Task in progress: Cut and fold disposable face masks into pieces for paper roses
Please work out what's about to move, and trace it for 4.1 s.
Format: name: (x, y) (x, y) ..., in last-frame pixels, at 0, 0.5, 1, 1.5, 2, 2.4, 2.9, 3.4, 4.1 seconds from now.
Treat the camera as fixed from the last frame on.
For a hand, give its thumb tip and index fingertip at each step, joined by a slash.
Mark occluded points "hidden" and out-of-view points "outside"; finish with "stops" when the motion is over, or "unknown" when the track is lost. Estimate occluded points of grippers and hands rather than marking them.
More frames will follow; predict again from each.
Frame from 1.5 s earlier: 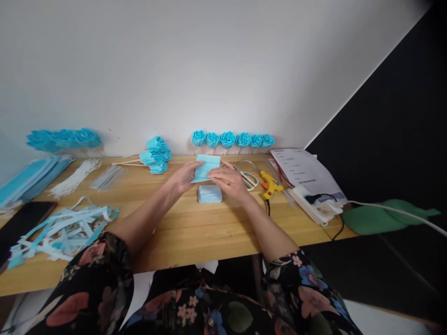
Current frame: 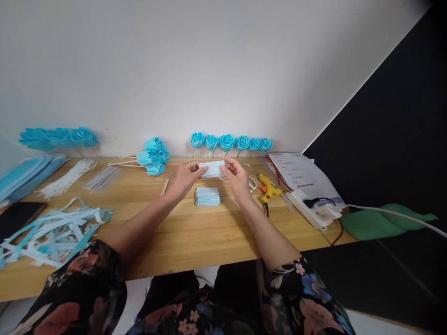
right hand: (221, 166)/(221, 159) (221, 165)/(220, 156) (218, 167)/(217, 170) (210, 176)/(212, 160) (215, 172)/(217, 156) (214, 173)/(214, 158) (216, 169)/(216, 171) (219, 167)/(220, 170) (212, 174)/(213, 163)

